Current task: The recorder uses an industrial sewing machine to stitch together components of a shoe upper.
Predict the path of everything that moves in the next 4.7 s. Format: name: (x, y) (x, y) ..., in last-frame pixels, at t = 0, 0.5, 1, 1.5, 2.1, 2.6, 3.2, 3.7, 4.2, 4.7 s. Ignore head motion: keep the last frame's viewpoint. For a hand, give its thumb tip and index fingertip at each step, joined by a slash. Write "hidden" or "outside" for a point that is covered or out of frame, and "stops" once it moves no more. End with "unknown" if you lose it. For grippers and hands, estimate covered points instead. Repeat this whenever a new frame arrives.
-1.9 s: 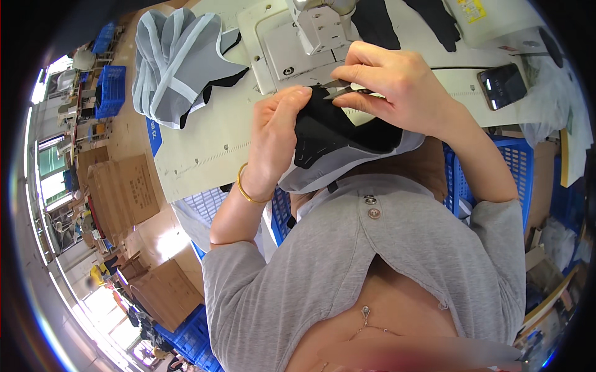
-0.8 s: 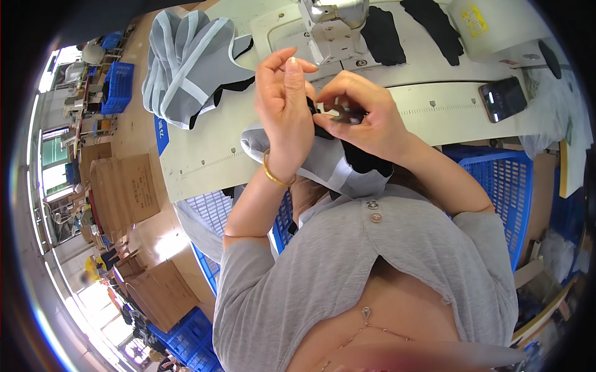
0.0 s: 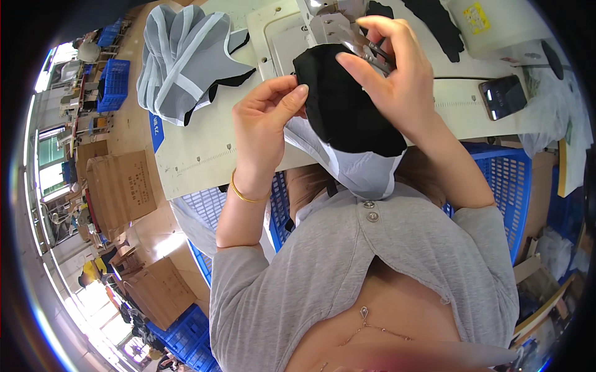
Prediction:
metal thread snips: (374, 54) (328, 68) (345, 101) (355, 101) (442, 99) (518, 259) (453, 277) (386, 123) (383, 101) (390, 117)
gray shoe upper with black lining: (346, 126) (358, 131) (338, 124) (338, 122) (317, 132) (209, 222) hidden hidden hidden hidden
gray shoe upper with black lining: (201, 67) (201, 67) (201, 67) (201, 67) (201, 67) (201, 67) (201, 65) (331, 145) (356, 143) (386, 141)
left hand: (300, 89)/(300, 80) (322, 93)/(321, 79) (304, 84)/(306, 77) (306, 87)/(307, 77) (257, 110)/(260, 102) (197, 216)/(198, 217) (230, 65)/(236, 53) (305, 84)/(300, 87) (311, 111)/(325, 105) (336, 97)/(326, 107)
right hand: (345, 54)/(364, 32) (330, 83)/(340, 64) (344, 119)/(351, 96) (355, 117)/(359, 93) (446, 82)/(431, 116) (513, 306)/(466, 342) (511, 331)/(477, 332) (342, 124)/(352, 87) (355, 113)/(349, 111) (367, 113)/(368, 103)

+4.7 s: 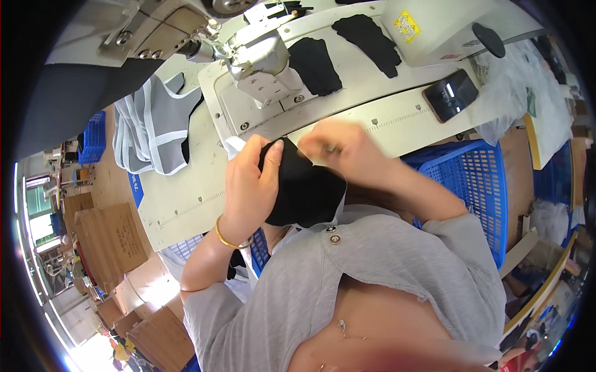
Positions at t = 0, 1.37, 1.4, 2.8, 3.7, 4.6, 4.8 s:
metal thread snips: (331, 151) (311, 133) (312, 133) (301, 86) (284, 81) (306, 101) (295, 94)
gray shoe upper with black lining: (303, 186) (285, 186) (286, 187) (226, 147) (220, 135) (225, 148) (218, 143)
left hand: (276, 145)/(271, 155) (264, 145)/(272, 140) (266, 146)/(273, 140) (228, 72)/(233, 68) (221, 59)/(219, 50) (239, 117)/(247, 92) (233, 115)/(238, 88)
right hand: (308, 153)/(308, 143) (287, 149)/(297, 158) (287, 148)/(297, 158) (267, 91)/(276, 106) (253, 83)/(276, 99) (274, 116)/(262, 114) (264, 108)/(255, 113)

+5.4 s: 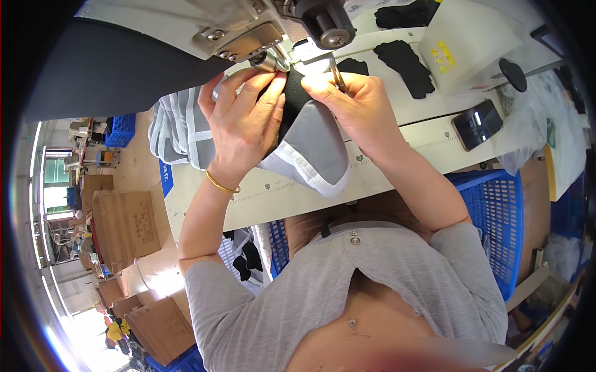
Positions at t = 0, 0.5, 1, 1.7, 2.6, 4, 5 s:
metal thread snips: (338, 78) (341, 82) (317, 144) (343, 141) (368, 61) (381, 99) (336, 155)
gray shoe upper with black lining: (298, 130) (289, 125) (267, 143) (312, 187) (327, 177) (318, 184) (321, 196)
black fabric piece: (353, 68) (353, 68) (353, 68) (353, 68) (353, 68) (351, 123) (304, 163)
left hand: (278, 97)/(281, 78) (254, 90)/(240, 71) (258, 136)/(252, 109) (289, 177)/(300, 169) (307, 155)/(307, 158) (291, 163)/(293, 164) (306, 169)/(305, 165)
right hand: (306, 82)/(323, 108) (311, 85)/(330, 102) (296, 138)/(305, 104) (314, 147)/(322, 139) (358, 70)/(362, 59) (356, 120)/(354, 114) (321, 167)/(324, 160)

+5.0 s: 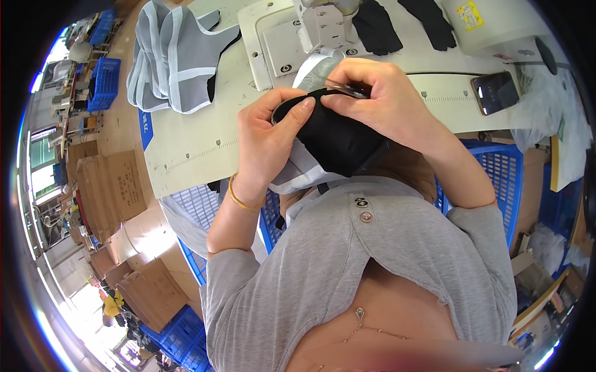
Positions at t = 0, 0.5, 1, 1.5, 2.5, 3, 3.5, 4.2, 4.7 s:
metal thread snips: (352, 89) (375, 80) (358, 60) (369, 18) (358, 24) (354, 21) (360, 42) (363, 38) (358, 22)
gray shoe upper with black lining: (331, 138) (325, 135) (284, 109) (272, 37) (259, 36) (258, 24) (253, 2) outside outside
black fabric piece: (312, 96) (314, 92) (280, 57) hidden hidden hidden hidden hidden hidden
left hand: (313, 104)/(311, 100) (302, 104)/(300, 102) (264, 64)/(267, 59) outside outside outside (301, 40)/(308, 15) (291, 41)/(306, 17) (292, 24)/(301, 1)
right hand: (333, 102)/(337, 95) (344, 92)/(355, 96) (325, 69)/(328, 70) (331, 13)/(326, 23) (318, 22)/(317, 34) (319, 21)/(318, 33) (330, 51)/(310, 29) (331, 53)/(304, 22) (326, 40)/(298, 9)

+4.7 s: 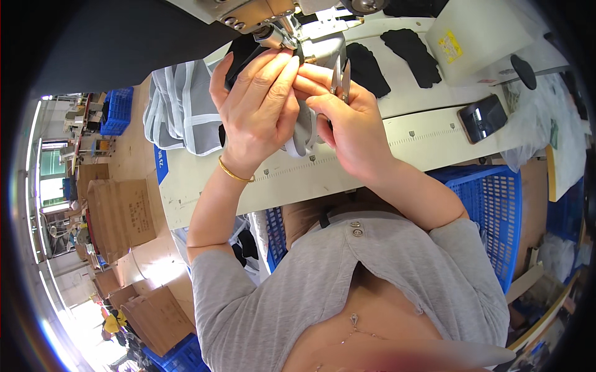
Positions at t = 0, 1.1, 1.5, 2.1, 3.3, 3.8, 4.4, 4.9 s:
metal thread snips: (341, 82) (286, 128) (295, 130) (315, 114) (330, 93) (334, 143) (337, 154) (348, 157)
gray shoe upper with black lining: (256, 60) (257, 70) (234, 138) (309, 173) (304, 186) (302, 179) (319, 182) (321, 186)
left hand: (287, 86)/(293, 65) (240, 34)/(237, 28) (223, 113)/(224, 104) (268, 139)/(263, 122) (287, 148)/(288, 146) (268, 153)/(288, 145) (289, 147)/(289, 140) (294, 157)/(292, 147)
right hand: (314, 102)/(291, 73) (295, 128)/(272, 103) (292, 135)/(283, 121) (296, 148)/(295, 135) (306, 123)/(313, 119) (305, 150)/(303, 141) (320, 159)/(320, 146) (326, 166)/(326, 154)

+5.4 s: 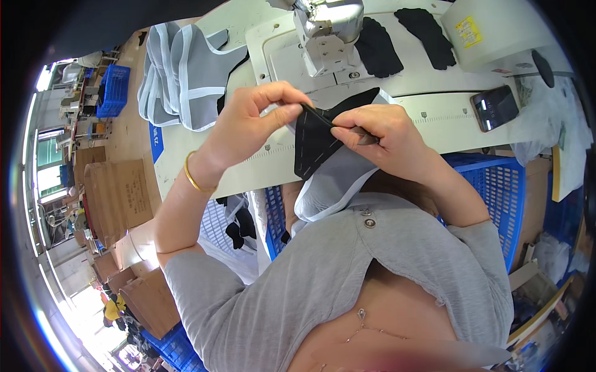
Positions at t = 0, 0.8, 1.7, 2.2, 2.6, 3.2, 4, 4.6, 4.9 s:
metal thread snips: (363, 136) (373, 131) (364, 125) (365, 125) (373, 116) (371, 53) (367, 59) (357, 40) (369, 47)
gray shoe upper with black lining: (333, 158) (338, 155) (337, 156) (334, 159) (320, 143) (299, 105) (327, 103) (328, 102) (323, 94)
left hand: (302, 117)/(304, 111) (311, 102)/(308, 96) (315, 98)/(308, 81) (314, 99)/(314, 94) (299, 72)/(300, 65) (284, 15)/(283, 3) (312, 94)/(326, 51) (312, 81)/(317, 45) (309, 59)/(315, 34)
right hand: (339, 139)/(340, 128) (347, 130)/(349, 119) (344, 129)/(344, 114) (344, 130)/(343, 117) (344, 115)/(349, 106) (339, 49)/(342, 57) (332, 54)/(346, 69) (330, 33)/(329, 50) (336, 41)/(339, 56)

